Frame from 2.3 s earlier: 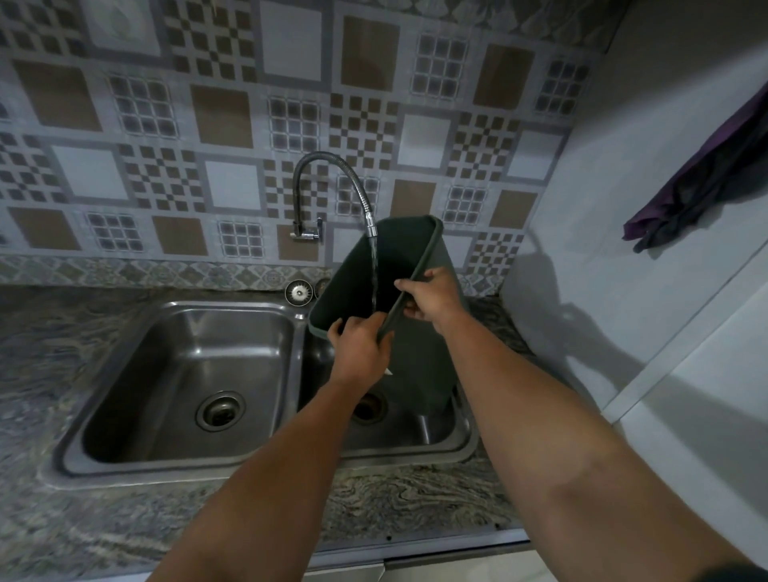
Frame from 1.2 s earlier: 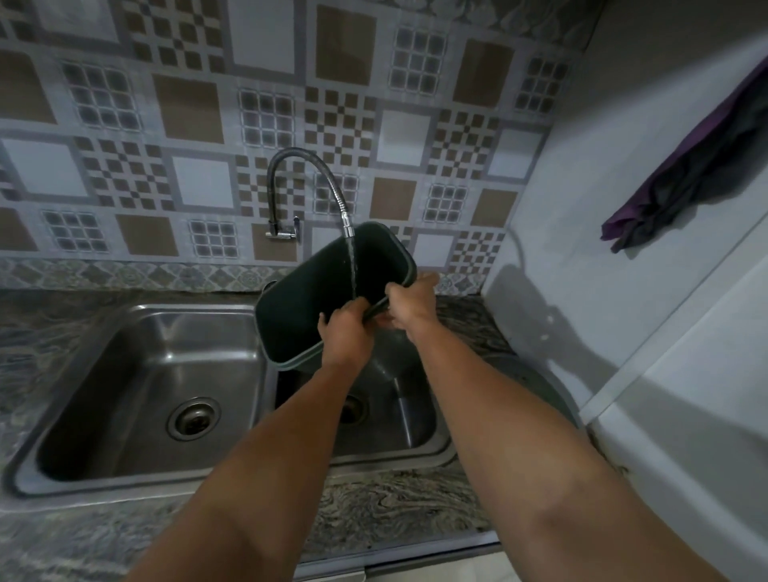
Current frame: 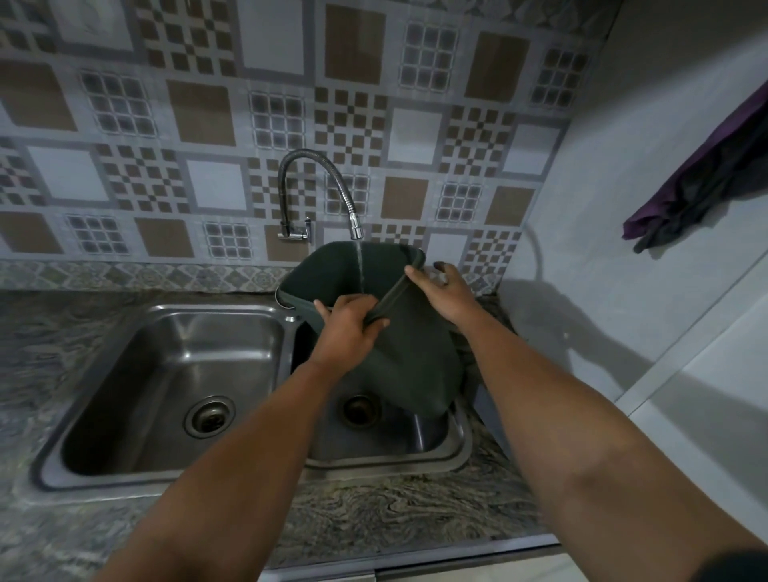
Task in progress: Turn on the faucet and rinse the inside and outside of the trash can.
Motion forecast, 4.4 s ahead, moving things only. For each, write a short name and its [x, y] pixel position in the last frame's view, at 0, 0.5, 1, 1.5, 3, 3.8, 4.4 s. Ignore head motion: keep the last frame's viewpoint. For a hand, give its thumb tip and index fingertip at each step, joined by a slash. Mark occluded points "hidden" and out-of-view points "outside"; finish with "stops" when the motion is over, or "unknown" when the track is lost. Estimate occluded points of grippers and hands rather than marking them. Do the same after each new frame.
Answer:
green plastic trash can: [390, 326] [373, 328] [381, 346] [401, 314] [399, 362] [401, 352] [397, 346]
left hand: [385, 321]/[380, 322] [376, 328]/[381, 306] [381, 325]/[374, 319] [396, 308]/[390, 300] [384, 294]/[375, 290] [395, 286]/[370, 304] [381, 296]/[381, 299]
right hand: [407, 265]/[427, 271] [380, 284]/[385, 277] [429, 288]/[428, 301] [470, 302]/[483, 338] [466, 371]/[465, 405] [460, 376]/[468, 415] [442, 389]/[453, 411]

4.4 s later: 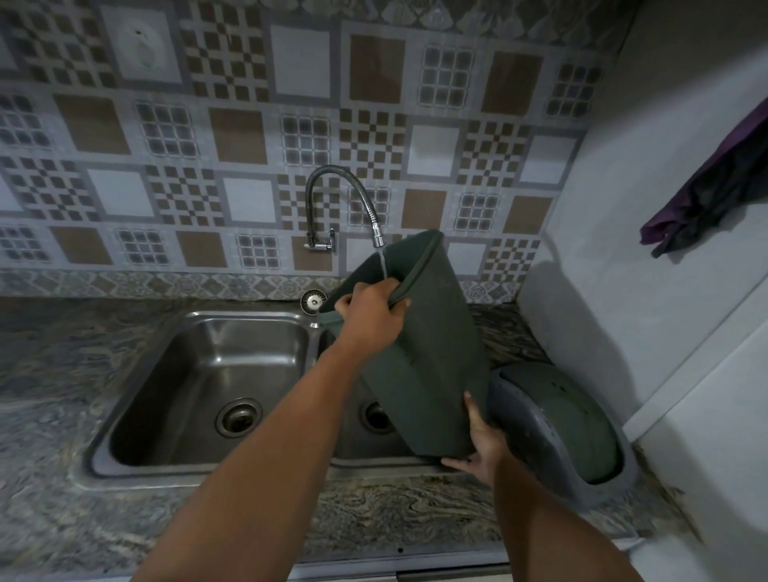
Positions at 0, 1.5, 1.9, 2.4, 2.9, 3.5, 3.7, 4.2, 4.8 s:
green plastic trash can: [418, 348] [410, 354] [415, 373] [423, 367] [429, 366] [421, 361] [419, 362] [415, 382] [442, 389]
left hand: [403, 299]/[402, 302] [438, 302]/[421, 287] [414, 292]/[399, 281] [411, 298]/[411, 261] [420, 298]/[424, 260] [421, 301]/[416, 283] [426, 292]/[425, 274] [407, 312]/[413, 301] [437, 326]/[431, 314]
right hand: [462, 390]/[473, 414] [461, 374]/[451, 415] [484, 378]/[482, 409] [475, 373]/[471, 401] [490, 372]/[488, 411] [494, 367]/[498, 398] [487, 390]/[491, 430] [474, 419]/[473, 447] [500, 431]/[486, 458]

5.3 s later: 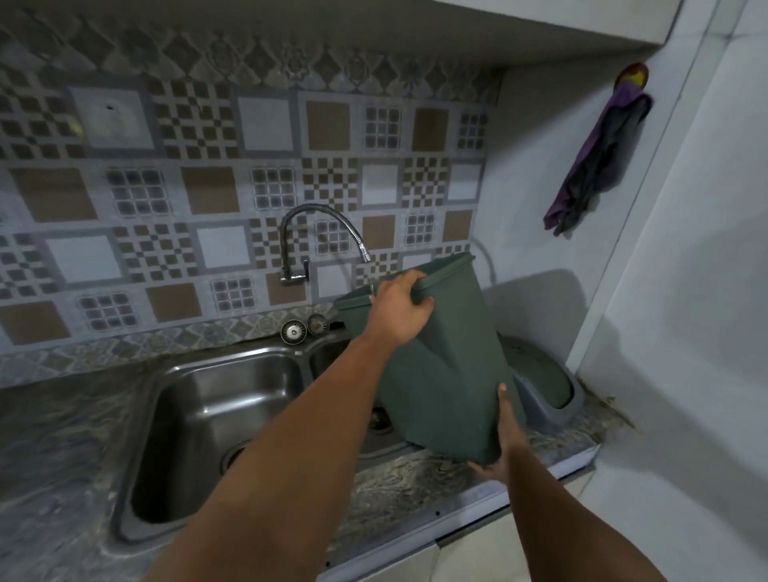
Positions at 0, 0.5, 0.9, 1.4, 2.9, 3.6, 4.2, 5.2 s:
green plastic trash can: [438, 360] [432, 361] [435, 364] [425, 369] [398, 372] [393, 353] [418, 340] [425, 344]
left hand: [432, 299]/[433, 287] [414, 309]/[389, 316] [416, 303]/[393, 315] [440, 289]/[432, 273] [408, 281]/[374, 302] [387, 282]/[375, 281] [371, 298]/[376, 286] [376, 296]/[363, 290]
right hand: [501, 383]/[493, 416] [486, 400]/[503, 428] [486, 400]/[500, 434] [480, 392]/[470, 430] [451, 400]/[429, 433] [423, 395]/[421, 411] [432, 391]/[446, 402] [484, 367]/[467, 389]

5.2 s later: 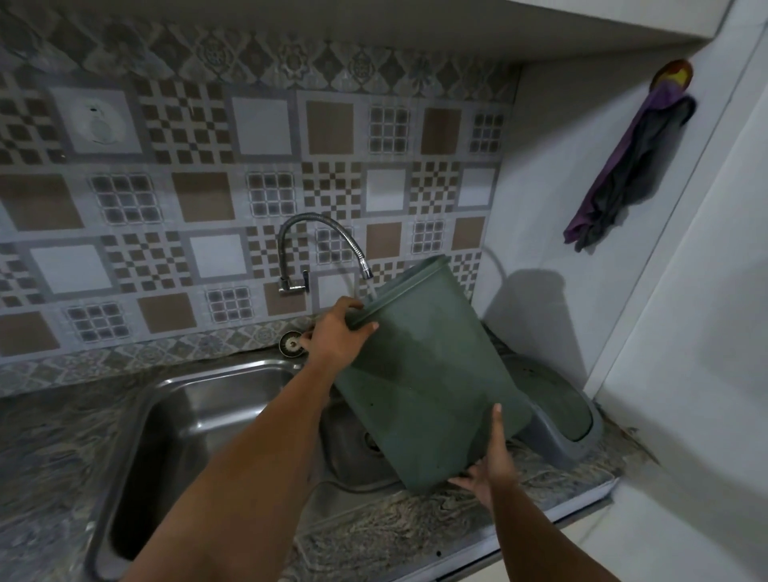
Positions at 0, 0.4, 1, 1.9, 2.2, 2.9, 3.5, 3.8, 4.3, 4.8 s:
green plastic trash can: [430, 374] [417, 374] [392, 374] [433, 359] [436, 359] [445, 372] [440, 394] [429, 397] [403, 370] [385, 371]
left hand: [376, 321]/[361, 313] [379, 309]/[369, 298] [369, 301]/[363, 296] [384, 299]/[381, 306] [380, 298]/[378, 304] [376, 316]/[367, 321] [357, 355]/[348, 363] [343, 373]/[339, 388] [330, 382]/[336, 388] [318, 403]/[331, 407]
right hand: [494, 403]/[475, 421] [487, 394]/[471, 420] [470, 387]/[454, 416] [518, 381]/[511, 406] [525, 380]/[519, 406] [542, 379]/[550, 404] [538, 380]/[551, 400] [514, 358]/[529, 369] [472, 321]/[497, 313] [444, 327]/[470, 312]

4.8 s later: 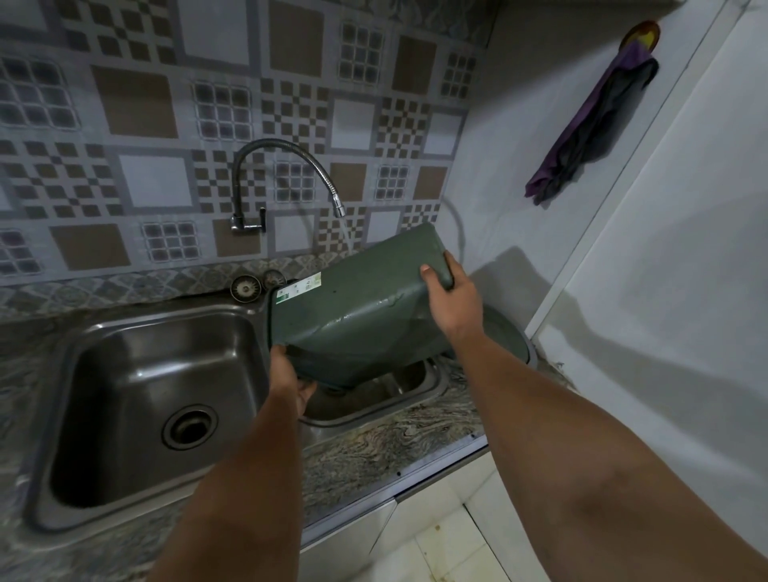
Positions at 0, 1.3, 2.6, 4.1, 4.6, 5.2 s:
left hand: [288, 343]/[299, 348] [282, 315]/[276, 301] [288, 277]/[278, 285] [301, 288]/[283, 293] [305, 297]/[277, 288] [302, 286]/[285, 277]
right hand: [425, 265]/[446, 253] [415, 255]/[418, 257] [426, 292]/[423, 304] [423, 304]/[416, 299] [412, 298]/[404, 299] [427, 285]/[421, 290]

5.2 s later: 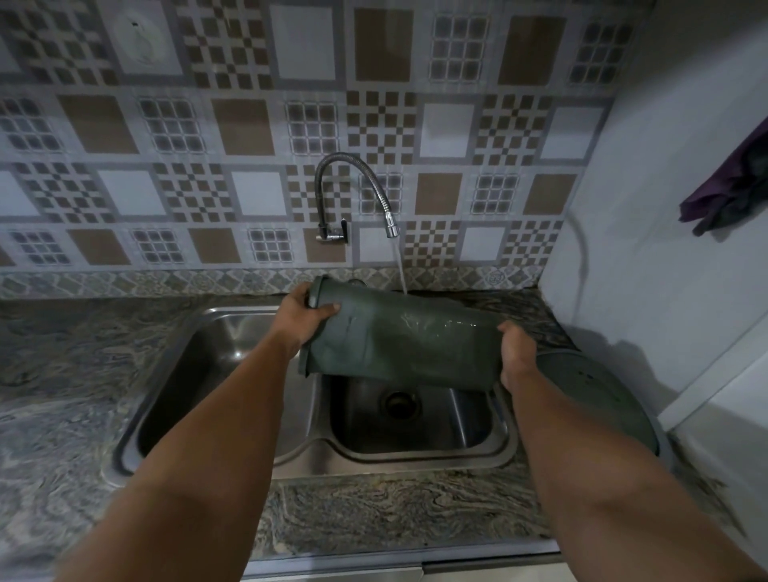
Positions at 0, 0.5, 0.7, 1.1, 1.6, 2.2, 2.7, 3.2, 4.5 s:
green plastic trash can: [402, 336] [406, 324] [410, 329] [410, 333] [402, 340] [409, 338] [418, 336] [412, 339] [413, 308]
left hand: [339, 308]/[327, 295] [342, 282]/[328, 262] [351, 289]/[324, 262] [352, 273]/[326, 282] [344, 278]/[343, 275] [359, 270]/[349, 264] [347, 287]/[329, 272] [336, 289]/[322, 268] [343, 300]/[342, 272]
right hand: [496, 327]/[492, 330] [495, 318]/[488, 324] [502, 308]/[498, 317] [505, 292]/[500, 306] [497, 305]/[497, 316] [491, 284]/[500, 319] [495, 287]/[504, 311] [496, 297]/[499, 313] [484, 327]/[490, 336]

